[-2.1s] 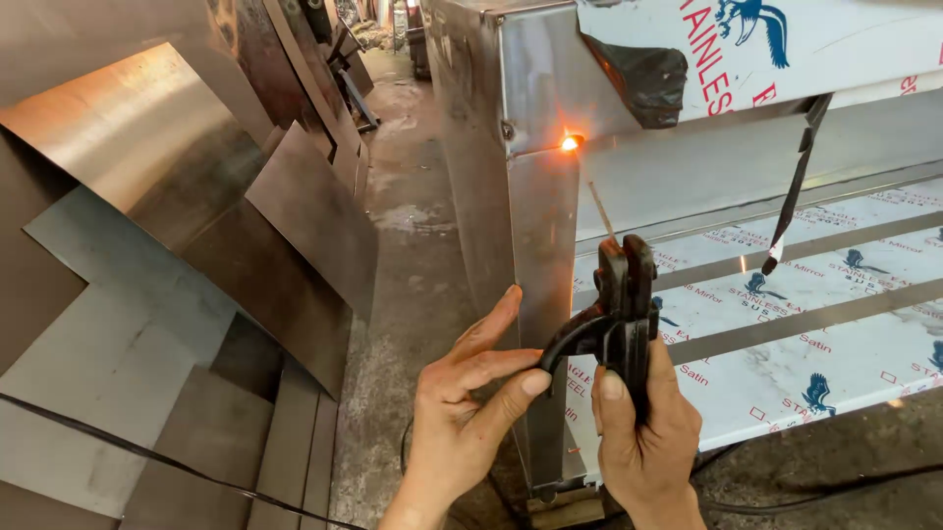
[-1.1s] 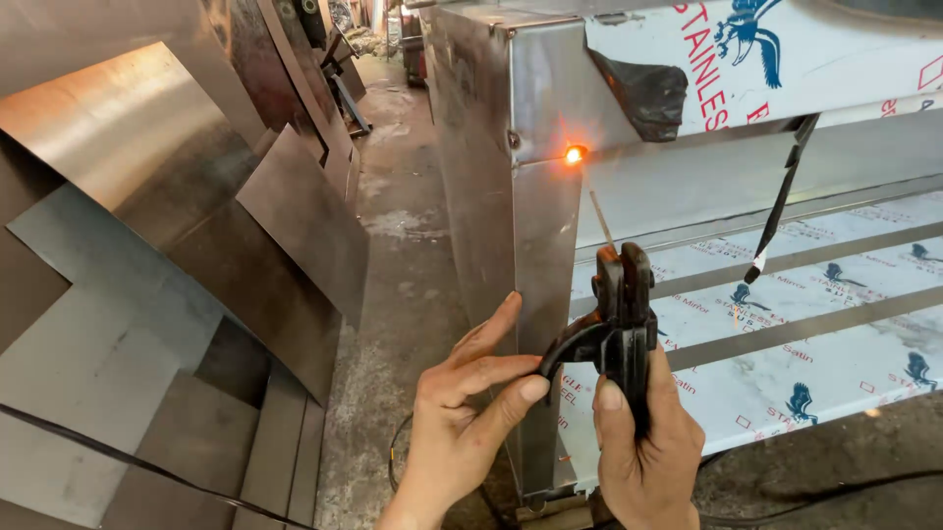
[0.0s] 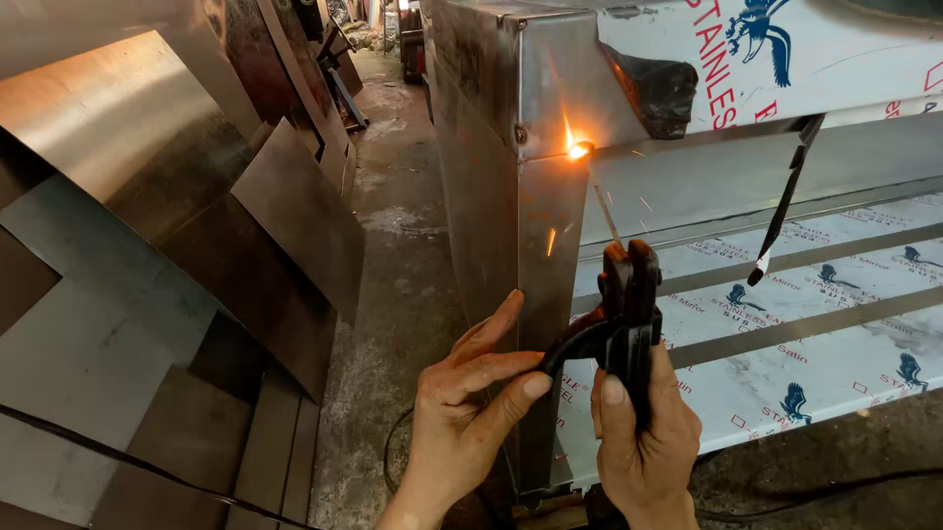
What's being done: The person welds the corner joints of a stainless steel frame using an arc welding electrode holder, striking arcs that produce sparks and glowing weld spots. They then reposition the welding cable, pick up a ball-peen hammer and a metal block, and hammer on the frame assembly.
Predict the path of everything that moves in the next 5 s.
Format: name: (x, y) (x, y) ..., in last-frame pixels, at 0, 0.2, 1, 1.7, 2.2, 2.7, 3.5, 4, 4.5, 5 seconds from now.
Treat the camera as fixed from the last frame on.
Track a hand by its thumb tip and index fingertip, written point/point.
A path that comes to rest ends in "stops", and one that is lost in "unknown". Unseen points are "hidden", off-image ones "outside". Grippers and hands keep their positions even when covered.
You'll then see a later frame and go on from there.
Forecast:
right hand: (613, 380)/(641, 325) (611, 377)/(642, 324) (613, 378)/(641, 325) (611, 372)/(637, 317) (611, 370)/(628, 319) (610, 370)/(637, 316) (608, 366)/(633, 311) (610, 363)/(628, 313) stops

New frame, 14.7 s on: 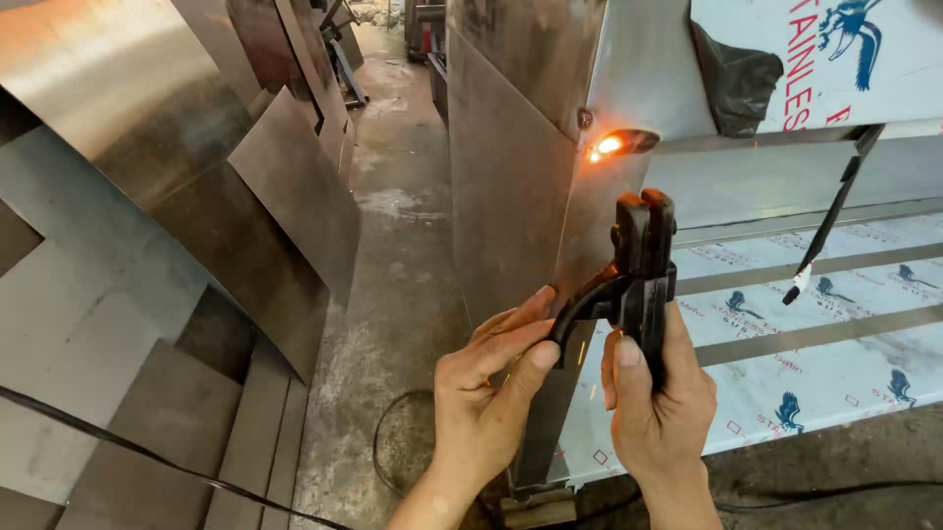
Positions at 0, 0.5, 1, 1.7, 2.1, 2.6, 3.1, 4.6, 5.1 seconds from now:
black electrode holder with welding rod: (642, 289) (639, 284) (637, 282) (637, 283) (639, 284) (634, 280) (638, 282) (640, 282) (635, 271)
right hand: (629, 339)/(650, 285) (624, 339)/(647, 286) (626, 338)/(648, 282) (623, 335)/(644, 282) (624, 337)/(644, 285) (621, 333)/(638, 280) (626, 337)/(646, 285) (629, 330)/(616, 327) (626, 321)/(606, 321)

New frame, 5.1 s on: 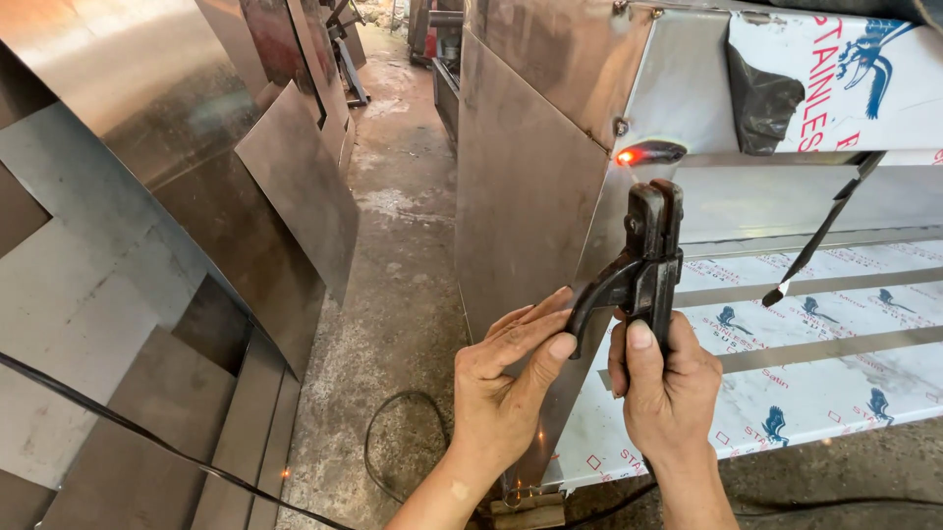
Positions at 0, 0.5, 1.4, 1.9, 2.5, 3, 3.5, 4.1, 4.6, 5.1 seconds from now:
black electrode holder with welding rod: (650, 274) (655, 276) (651, 276) (645, 271) (649, 275) (670, 282) (689, 288) (684, 373) outside hidden
black welding cable: (810, 508) (810, 508) (810, 508) (810, 508) (810, 508) (731, 483) (664, 463) (673, 475) (916, 479) outside
left hand: (571, 345)/(569, 310) (571, 347)/(569, 315) (566, 347)/(566, 315) (569, 347)/(568, 311) (569, 350)/(567, 314) (556, 349)/(558, 322) (506, 325)/(511, 317) (364, 265)/(395, 307) outside unknown
right hand: (639, 322)/(618, 322) (642, 325)/(621, 326) (639, 324)/(618, 321) (638, 320)/(613, 320) (641, 323)/(617, 318) (633, 322)/(619, 314) (685, 336)/(652, 330) (729, 392)/(682, 392) outside unknown

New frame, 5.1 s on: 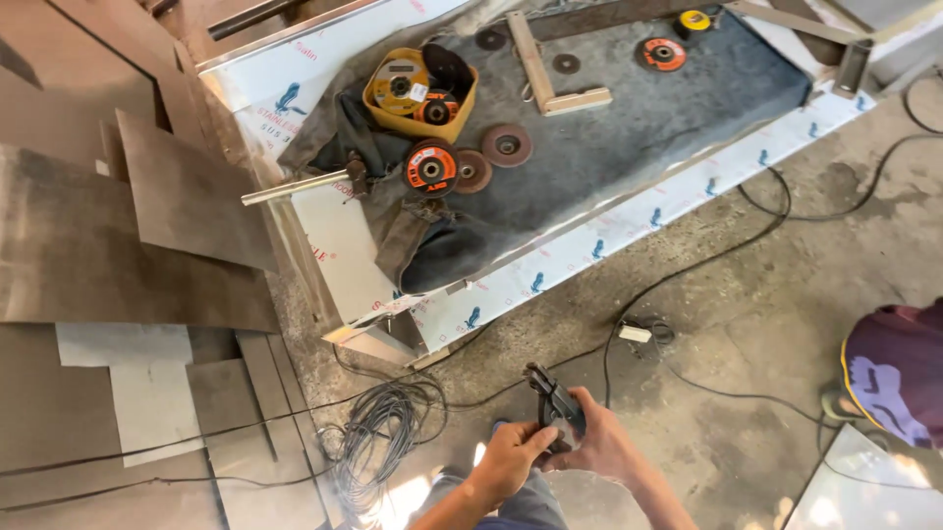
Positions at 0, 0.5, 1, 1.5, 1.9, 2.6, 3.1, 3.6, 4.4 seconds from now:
black electrode holder with welding rod: (557, 405) (593, 414) (771, 320) outside outside outside outside outside outside
black welding cable: (607, 368) (596, 353) (684, 367) (864, 278) (887, 305) outside outside outside outside
left hand: (551, 430)/(564, 440) (554, 430)/(550, 425) (688, 369)/(688, 323) (719, 267)/(713, 259) (757, 227)/(751, 223) (907, 124)/(898, 120) outside outside outside
right hand: (544, 467)/(559, 399) (558, 451)/(592, 407) (740, 337)/(746, 309) outside unknown

